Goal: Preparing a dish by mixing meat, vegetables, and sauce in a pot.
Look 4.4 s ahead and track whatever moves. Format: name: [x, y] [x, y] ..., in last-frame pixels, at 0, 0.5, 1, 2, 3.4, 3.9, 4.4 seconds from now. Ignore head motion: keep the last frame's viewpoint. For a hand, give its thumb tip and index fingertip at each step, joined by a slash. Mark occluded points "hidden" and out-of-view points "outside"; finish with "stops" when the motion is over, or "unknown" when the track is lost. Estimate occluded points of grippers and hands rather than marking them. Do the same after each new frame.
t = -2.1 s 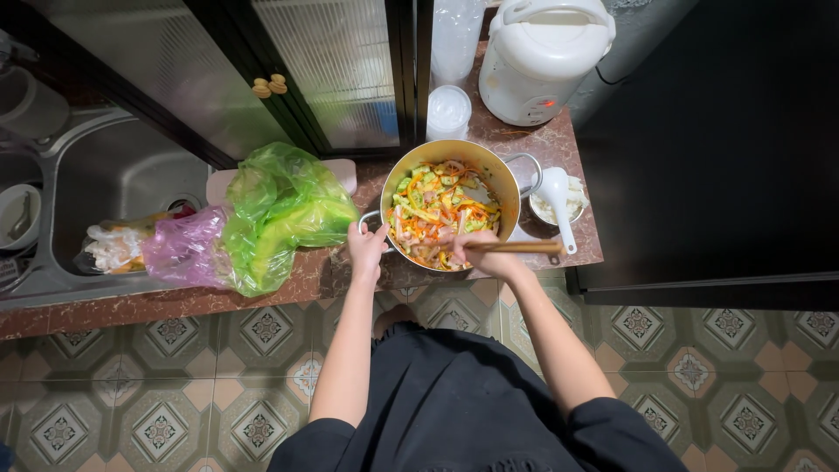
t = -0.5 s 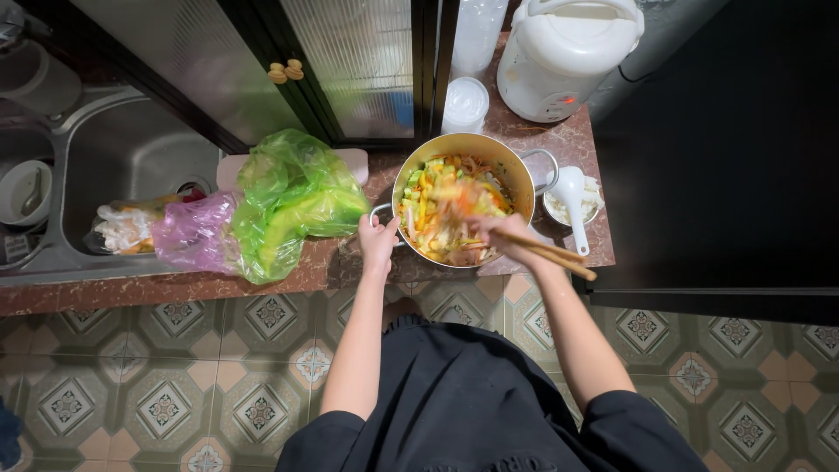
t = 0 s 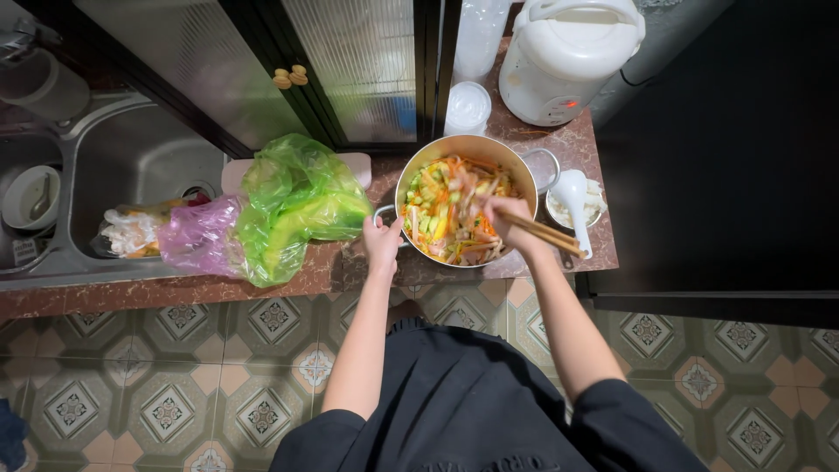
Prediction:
pair of long wooden chopsticks: [527, 226] [485, 264] [564, 203] [524, 227] [496, 206] [514, 239] [567, 190]
right hand: [490, 205]/[493, 218] [442, 250]/[441, 254] [524, 189]/[512, 186] [480, 220]/[488, 233] [451, 204]/[455, 213] [469, 249]/[481, 254] [524, 174]/[525, 183]

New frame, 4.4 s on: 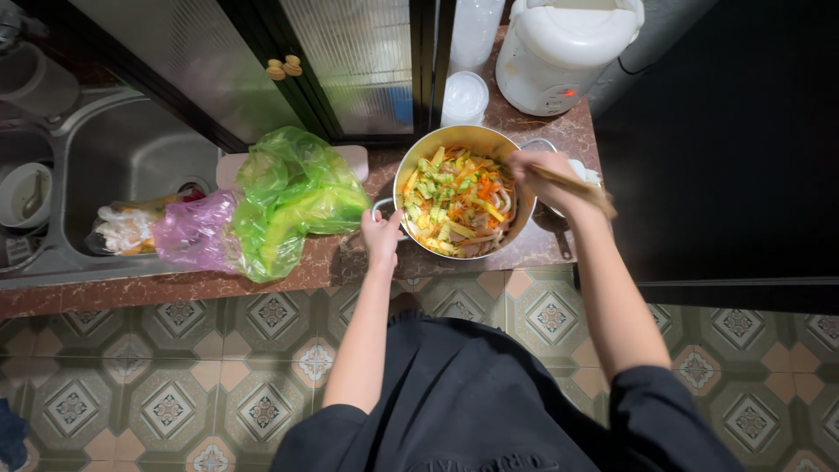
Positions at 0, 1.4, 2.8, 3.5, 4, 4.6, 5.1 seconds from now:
pair of long wooden chopsticks: [564, 184] [566, 206] [563, 214] [589, 198] [564, 225] [517, 206] [513, 235]
right hand: [521, 168]/[522, 176] [510, 206]/[514, 213] [519, 198]/[520, 206] [508, 227]/[520, 233] [505, 216]/[512, 223] [472, 192]/[478, 205] [470, 245]/[475, 249]

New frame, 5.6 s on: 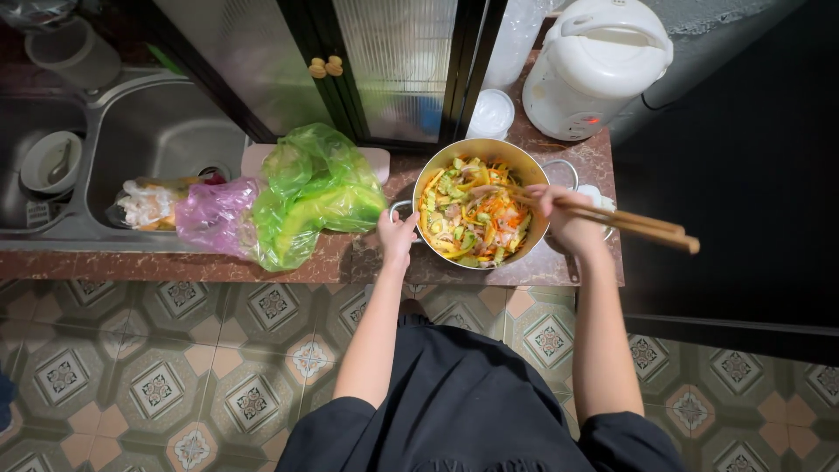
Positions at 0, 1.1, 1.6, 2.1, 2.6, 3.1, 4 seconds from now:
pair of long wooden chopsticks: [596, 214] [526, 250] [555, 218] [592, 229] [528, 233] [539, 243] [494, 216]
left hand: [416, 213]/[401, 213] [417, 213]/[401, 217] [416, 209]/[399, 212] [415, 210]/[398, 213] [415, 213]/[398, 217] [418, 213]/[400, 217] [457, 255]/[472, 282]
right hand: [543, 207]/[543, 213] [482, 231]/[486, 243] [514, 193]/[507, 191] [510, 231]/[517, 238] [490, 226]/[493, 234] [511, 223]/[508, 228] [504, 225]/[496, 221]

